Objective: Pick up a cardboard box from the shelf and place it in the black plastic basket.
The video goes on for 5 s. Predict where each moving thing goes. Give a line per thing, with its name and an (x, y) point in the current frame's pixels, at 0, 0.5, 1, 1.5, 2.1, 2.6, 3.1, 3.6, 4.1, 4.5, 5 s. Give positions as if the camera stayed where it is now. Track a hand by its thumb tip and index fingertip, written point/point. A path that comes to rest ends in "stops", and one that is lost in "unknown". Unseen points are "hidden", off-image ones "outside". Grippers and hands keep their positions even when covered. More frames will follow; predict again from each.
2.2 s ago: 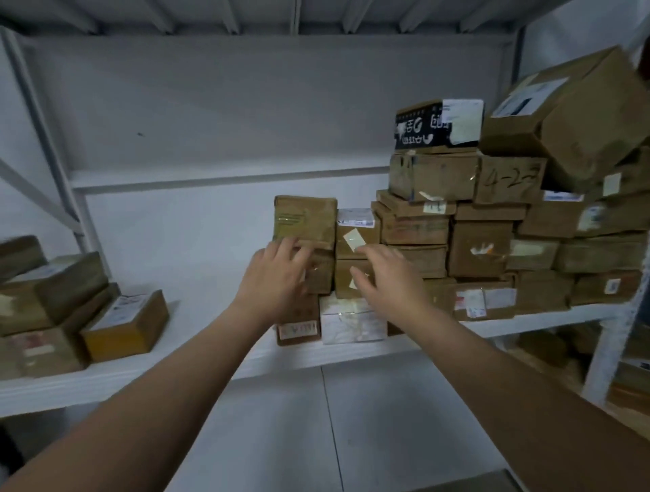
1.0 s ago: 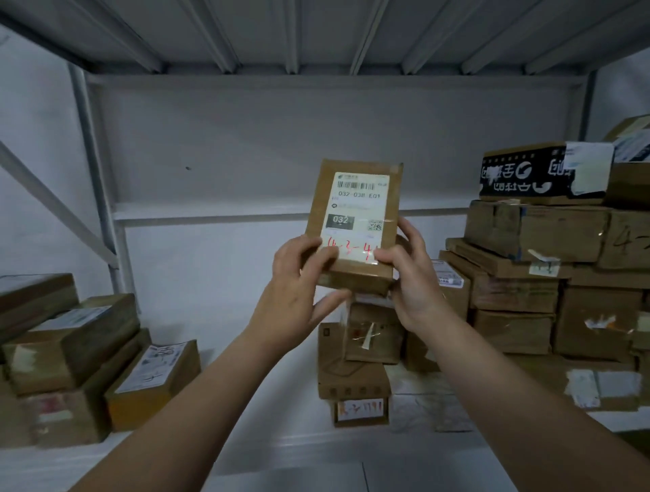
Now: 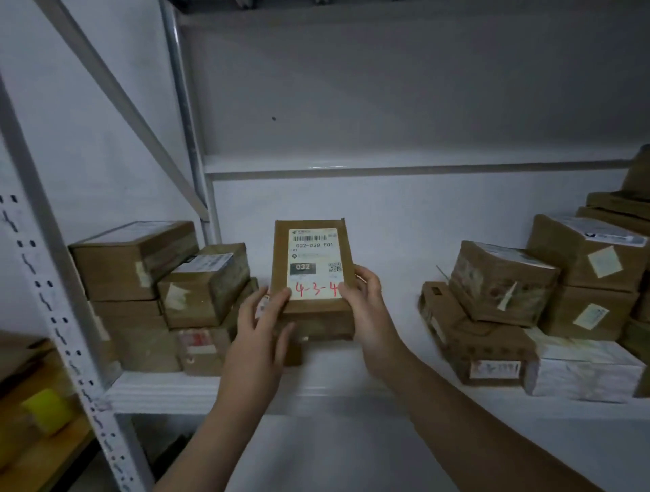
brown cardboard box marked 4-3-41 in red: (313, 276) (274, 277) (274, 288) (272, 296) stops
small brown cardboard box marked 4-3-11: (501, 283) (501, 283) (501, 283) (501, 283) (509, 282) (512, 269) (487, 265) (388, 247) (267, 202) (212, 209) (226, 236)
left hand: (291, 327)/(293, 285) (245, 303)/(247, 269) (253, 308)/(248, 283) (356, 295)/(355, 272) (521, 290)/(511, 255) (495, 283)/(485, 272) (471, 305)/(475, 269) (375, 287)/(369, 249) (252, 268)/(230, 219) (171, 226)/(176, 193) (185, 230)/(188, 199)
right hand: (336, 286)/(343, 269) (281, 298)/(296, 262) (283, 308)/(298, 267) (410, 292)/(397, 268) (571, 300)/(568, 275) (568, 286)/(570, 294) (549, 292)/(563, 261) (421, 285)/(439, 239) (267, 249)/(292, 195) (195, 215)/(219, 186) (212, 246)/(231, 208)

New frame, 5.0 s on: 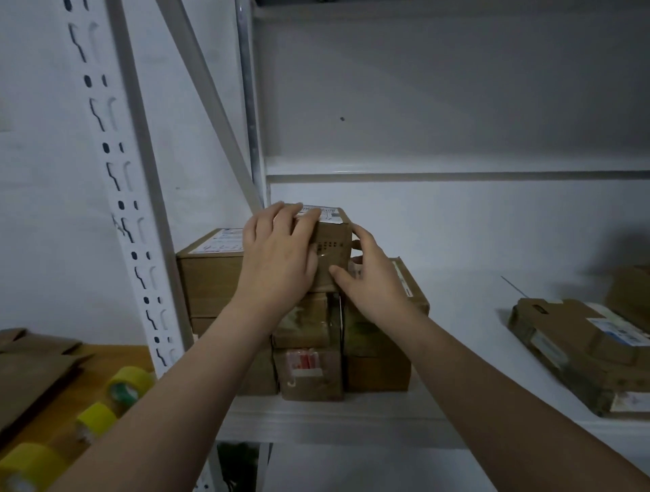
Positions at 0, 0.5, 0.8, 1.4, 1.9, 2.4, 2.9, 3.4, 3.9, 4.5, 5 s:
flat brown cardboard box with blue-white barcode sticker: (584, 345) (584, 345) (584, 345) (579, 332) (612, 336) (624, 370) (618, 360) (463, 285) (389, 269) (384, 281) (384, 281)
left hand: (311, 243)/(311, 208) (448, 304)/(450, 275) (556, 360)/(553, 324) (598, 357)/(590, 349) (568, 345)/(591, 327) (621, 358)/(608, 328) (628, 376)/(625, 326) (495, 332)/(530, 305) (405, 307)/(419, 277) (488, 328)/(489, 298) (612, 403)/(596, 364)
right hand: (329, 260)/(347, 218) (486, 309)/(476, 290) (625, 369)/(613, 350) outside outside outside outside (529, 287)/(519, 257) (437, 269)/(421, 265) (494, 306)/(482, 297) outside

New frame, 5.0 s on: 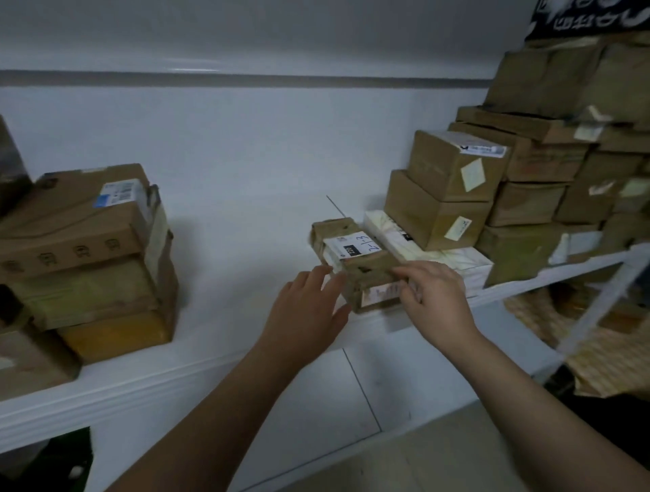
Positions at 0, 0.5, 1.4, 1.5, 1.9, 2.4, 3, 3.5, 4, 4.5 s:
long taped cardboard box marked 2-1-3: (355, 262) (342, 265) (334, 261) (329, 254) (332, 239) (317, 240) (155, 107) (107, 178) (105, 182) (89, 163)
left hand: (347, 303)/(342, 269) (364, 298)/(336, 286) (301, 327)/(287, 258) (287, 314)/(284, 254) (300, 283)/(245, 226) (295, 294)/(229, 233) (76, 221)/(57, 202) outside outside (176, 198)/(185, 159)
right hand: (404, 282)/(394, 270) (403, 294)/(389, 271) (393, 213)/(384, 217) (416, 198)/(402, 217) (420, 216)/(419, 200) (415, 198)/(409, 191) (139, 175)/(172, 113) (17, 186)/(68, 132) (14, 220)/(31, 135) (264, 221)/(257, 194)

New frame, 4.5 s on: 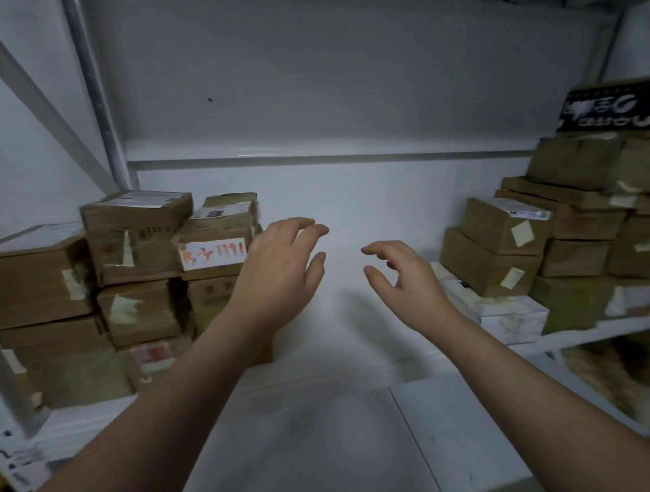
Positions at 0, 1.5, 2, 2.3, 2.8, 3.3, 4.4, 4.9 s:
small brown cardboard box marked 4-3-16: (507, 225) (521, 196) (526, 195) (497, 227) (371, 303) (317, 319) (307, 327) (307, 327)
left hand: (320, 249)/(324, 224) (518, 220)/(528, 207) (519, 222)/(532, 208) (517, 253)/(502, 225) (376, 338)/(368, 304) (310, 360)/(308, 330) (489, 289)/(478, 255) (492, 274)/(480, 248)
right hand: (366, 265)/(360, 247) (566, 218)/(574, 214) (568, 218)/(576, 214) (542, 251)/(539, 233) (394, 314)/(396, 297) (325, 336)/(331, 303) (526, 290)/(524, 270) (533, 283)/(537, 259)

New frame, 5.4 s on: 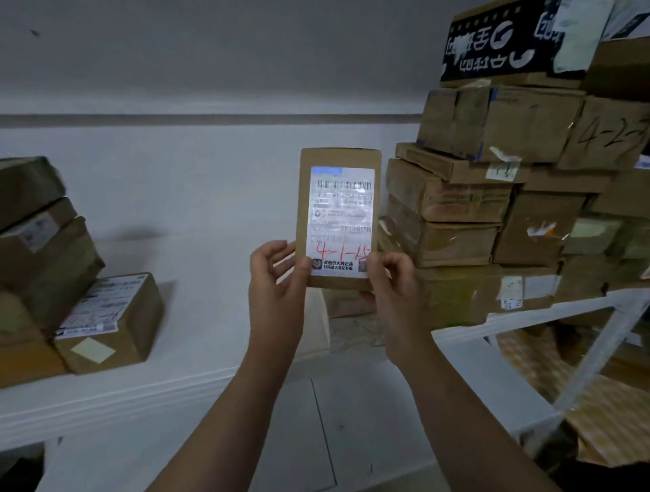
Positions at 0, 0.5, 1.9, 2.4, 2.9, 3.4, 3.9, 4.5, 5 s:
brown cardboard box marked 4-1-15: (338, 217) (307, 227) (114, 262) (93, 258) (90, 280) stops
white patterned box with 032 label: (347, 320) (347, 320) (347, 320) (347, 320) (347, 320) (348, 303) (349, 328) (352, 347) (288, 393)
left hand: (304, 257)/(291, 246) (269, 282)/(267, 252) (26, 349)/(49, 281) (83, 311)/(92, 280) (308, 323)/(304, 288) (340, 344)/(333, 323) (338, 384)/(309, 340) (351, 423)/(299, 351) (253, 472)/(227, 379)
right hand: (366, 250)/(366, 259) (347, 263)/(344, 241) (90, 307)/(119, 248) (136, 294)/(151, 248) (368, 316)/(369, 298) (382, 329)/(386, 324) (370, 373)/(395, 345) (382, 419)/(416, 353) (302, 458)/(354, 402)

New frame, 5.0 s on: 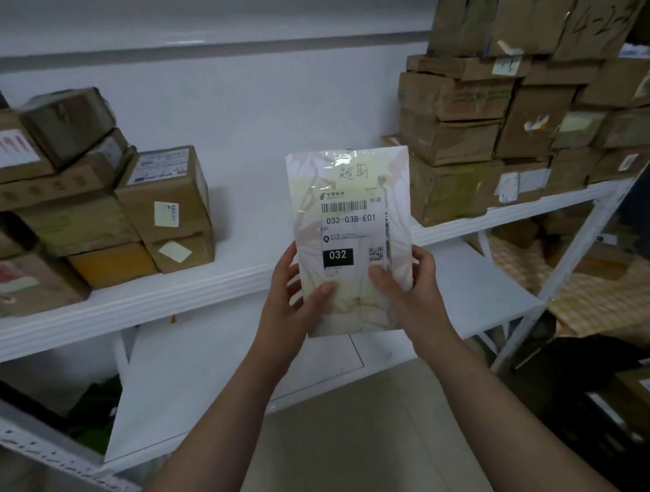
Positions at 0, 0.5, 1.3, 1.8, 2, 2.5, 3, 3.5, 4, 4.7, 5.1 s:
white patterned box with 032 label: (351, 239) (545, 324) outside outside outside outside outside outside outside outside hidden
left hand: (336, 285)/(303, 238) (506, 360)/(494, 307) outside outside outside outside outside outside outside outside (520, 171)/(518, 144)
right hand: (371, 269)/(397, 246) (555, 373)/(592, 366) outside outside outside outside outside outside outside outside (567, 169)/(560, 144)

